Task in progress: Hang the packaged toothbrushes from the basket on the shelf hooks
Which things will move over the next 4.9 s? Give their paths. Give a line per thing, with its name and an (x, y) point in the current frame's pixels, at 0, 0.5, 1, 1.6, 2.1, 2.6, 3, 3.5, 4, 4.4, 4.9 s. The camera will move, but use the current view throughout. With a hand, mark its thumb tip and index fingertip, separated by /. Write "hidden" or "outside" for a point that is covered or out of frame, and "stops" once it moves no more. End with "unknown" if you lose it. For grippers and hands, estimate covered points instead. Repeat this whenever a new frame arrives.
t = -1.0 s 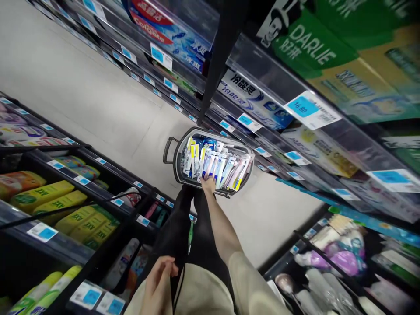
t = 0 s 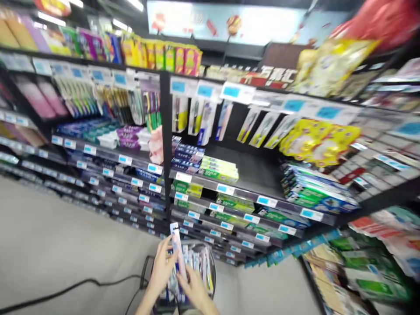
pink and blue packaged toothbrush: (178, 250) (211, 211) (214, 122) (216, 117) (224, 116) (223, 124) stops
left hand: (175, 248)/(173, 236) (222, 224)/(220, 205) (233, 137)/(230, 129) (232, 128)/(229, 121) (232, 126)/(232, 115) (241, 172)/(238, 164) (231, 283)/(234, 284) (198, 295)/(199, 294) (173, 281)/(171, 281) (158, 262)/(159, 254) (163, 251)/(167, 250)
right hand: (177, 274)/(179, 270) (209, 254)/(205, 248) (219, 273)/(215, 275) (226, 278)/(223, 280) unknown

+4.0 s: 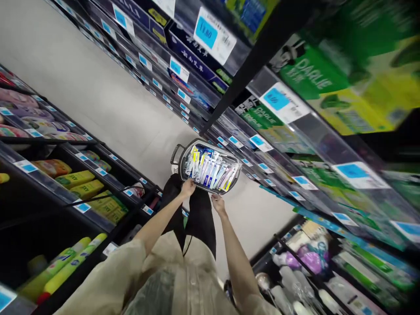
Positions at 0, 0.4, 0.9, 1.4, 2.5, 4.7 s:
yellow and white packaged toothbrush: (191, 160) (191, 160) (191, 160) (191, 160) (184, 165) hidden
left hand: (197, 182)/(195, 180) (186, 158)/(188, 151) (192, 149)/(196, 149) unknown
right hand: (212, 196)/(210, 195) (191, 182)/(189, 181) (203, 185)/(202, 184) (197, 182)/(196, 182) (192, 183)/(193, 181) unknown

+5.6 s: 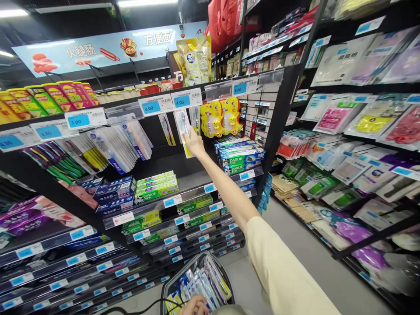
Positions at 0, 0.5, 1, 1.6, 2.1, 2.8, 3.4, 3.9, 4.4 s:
yellow and white packaged toothbrush: (184, 133) (181, 131) (178, 127) stops
white packaged toothbrush with gray-green head: hidden hidden hidden hidden hidden (193, 309) (189, 307) outside (201, 286)
right hand: (183, 133)/(187, 126) (180, 130)/(185, 125) (177, 175)/(179, 163) outside outside outside outside (189, 312)/outside (212, 267)/(208, 247)

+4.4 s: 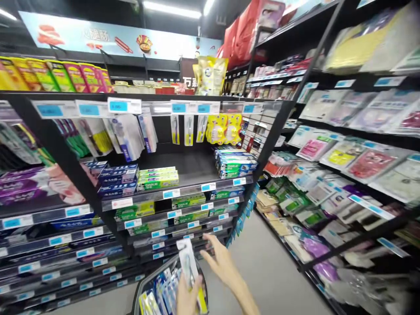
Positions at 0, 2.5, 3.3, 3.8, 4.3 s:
white packaged toothbrush with gray-green head: (190, 270) (187, 131) stops
left hand: (200, 274)/(198, 267) (213, 307)/(214, 311) outside outside outside
right hand: (204, 252)/(202, 236) (204, 166)/(202, 163) (191, 309)/(191, 304) (185, 302)/(189, 291) (183, 295)/(188, 285)

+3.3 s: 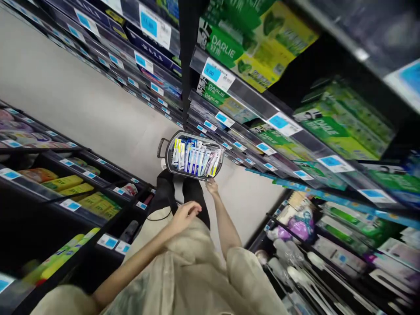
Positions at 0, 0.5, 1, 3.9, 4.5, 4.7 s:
left hand: (198, 209)/(203, 212) (178, 194)/(179, 198) (179, 187)/(181, 190) (160, 215)/(173, 197) (159, 220)/(172, 202) (157, 225)/(171, 206)
right hand: (206, 182)/(208, 179) (201, 167)/(207, 165) (202, 163)/(208, 161) unknown

